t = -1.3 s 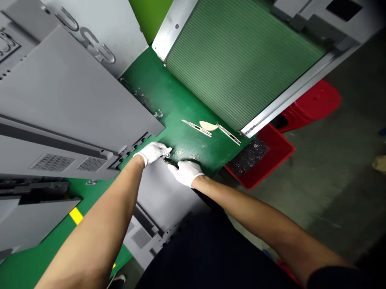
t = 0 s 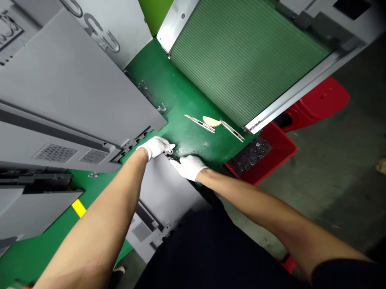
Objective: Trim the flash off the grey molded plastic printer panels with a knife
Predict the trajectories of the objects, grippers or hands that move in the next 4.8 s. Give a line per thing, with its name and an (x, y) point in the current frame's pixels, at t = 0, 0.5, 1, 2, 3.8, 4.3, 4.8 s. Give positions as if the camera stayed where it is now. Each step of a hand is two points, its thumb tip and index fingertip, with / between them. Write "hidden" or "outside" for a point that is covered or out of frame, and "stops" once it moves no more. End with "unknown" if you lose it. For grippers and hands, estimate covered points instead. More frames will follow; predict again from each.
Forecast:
grey plastic printer panel: (162, 201) (161, 201) (162, 202) (161, 203) hidden hidden outside
red and black cutting pliers: (174, 159) (173, 160) (171, 159) (172, 158) (200, 160) stops
cream-handled trimming knife: (200, 123) (200, 123) (200, 123) (200, 123) (192, 122) (201, 138) (137, 253)
right hand: (171, 162)/(182, 166) (169, 161)/(179, 168) (169, 161)/(178, 169) (170, 160)/(179, 166) (194, 129)/(194, 127) (194, 135)/(195, 140) (110, 278)/(128, 250)

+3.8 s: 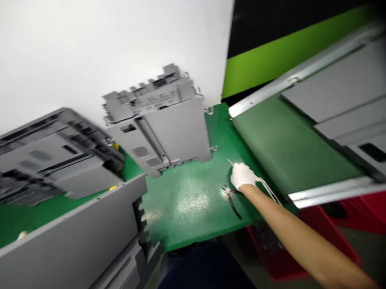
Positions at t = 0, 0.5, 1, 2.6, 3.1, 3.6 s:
cream-handled trimming knife: (234, 165) (237, 183) (157, 265) outside outside outside
right hand: (235, 172)/(235, 170) (233, 177)/(234, 182) (145, 261)/(155, 249) outside unknown

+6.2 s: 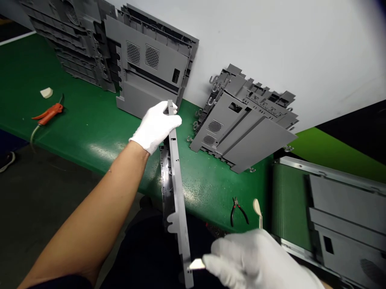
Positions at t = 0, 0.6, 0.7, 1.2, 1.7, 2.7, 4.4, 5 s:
grey plastic printer panel: (175, 193) (168, 185) (170, 181) (168, 175) (169, 173) (168, 175) (114, 158) (106, 174)
cream-handled trimming knife: (202, 263) (211, 182) (204, 156) (180, 125) (182, 127) (178, 143) (190, 126) (261, 123)
left hand: (178, 124)/(179, 113) (176, 114)/(175, 113) (176, 104)/(175, 113) (173, 100)/(176, 110) (175, 100)/(177, 110) (175, 100)/(176, 111) (107, 191)/(109, 194) (133, 147)/(126, 147)
right hand: (209, 256)/(234, 274) (217, 178)/(214, 199) (207, 152)/(216, 172) (181, 121)/(193, 135) (184, 130)/(198, 138) (180, 133)/(201, 146) (163, 148)/(168, 135) (260, 114)/(241, 127)

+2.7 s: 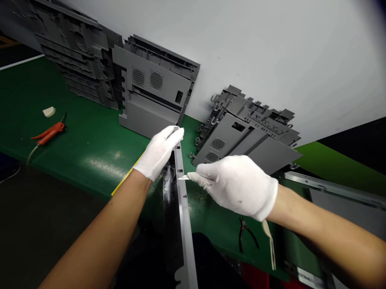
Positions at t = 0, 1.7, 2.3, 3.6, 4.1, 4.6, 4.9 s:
grey plastic printer panel: (180, 213) (128, 210) (116, 223) (161, 236) stops
cream-handled trimming knife: (191, 177) (209, 168) (276, 154) outside outside (187, 285) (187, 287)
left hand: (186, 131)/(186, 140) (111, 230)/(112, 229) (145, 187)/(138, 186) (167, 183)/(159, 171) stops
right hand: (194, 168)/(214, 179) (182, 197)/(183, 175) (275, 147)/(252, 154) outside outside outside outside

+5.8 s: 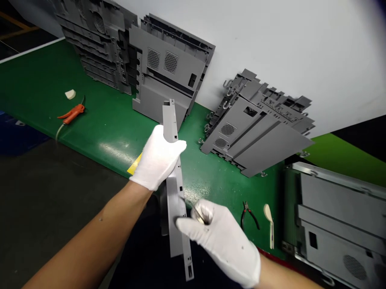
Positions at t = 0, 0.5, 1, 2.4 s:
grey plastic printer panel: (176, 191) (168, 182) (166, 173) (168, 178)
cream-handled trimming knife: (197, 213) (199, 154) (177, 110) (177, 116)
left hand: (184, 144)/(175, 136) (177, 94)/(175, 106) (174, 93)/(171, 107) (175, 95)/(172, 108)
right hand: (177, 227)/(206, 232) (199, 146)/(209, 165) (175, 107)/(189, 120) (176, 117)/(192, 126)

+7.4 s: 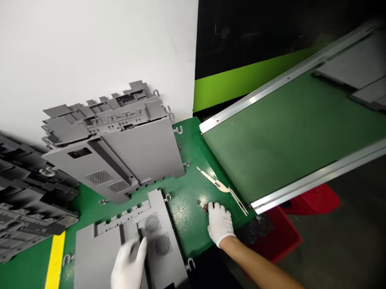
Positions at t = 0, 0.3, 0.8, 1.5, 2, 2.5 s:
grey plastic printer panel: hidden (132, 253) (133, 254) (159, 242) (162, 241) (162, 239)
red and black cutting pliers: (204, 208) (215, 238) outside (215, 285) (212, 259) (210, 255)
right hand: (213, 227)/(211, 206) (214, 254)/(213, 246) outside outside (219, 278)/(216, 270) (215, 270)/(215, 268)

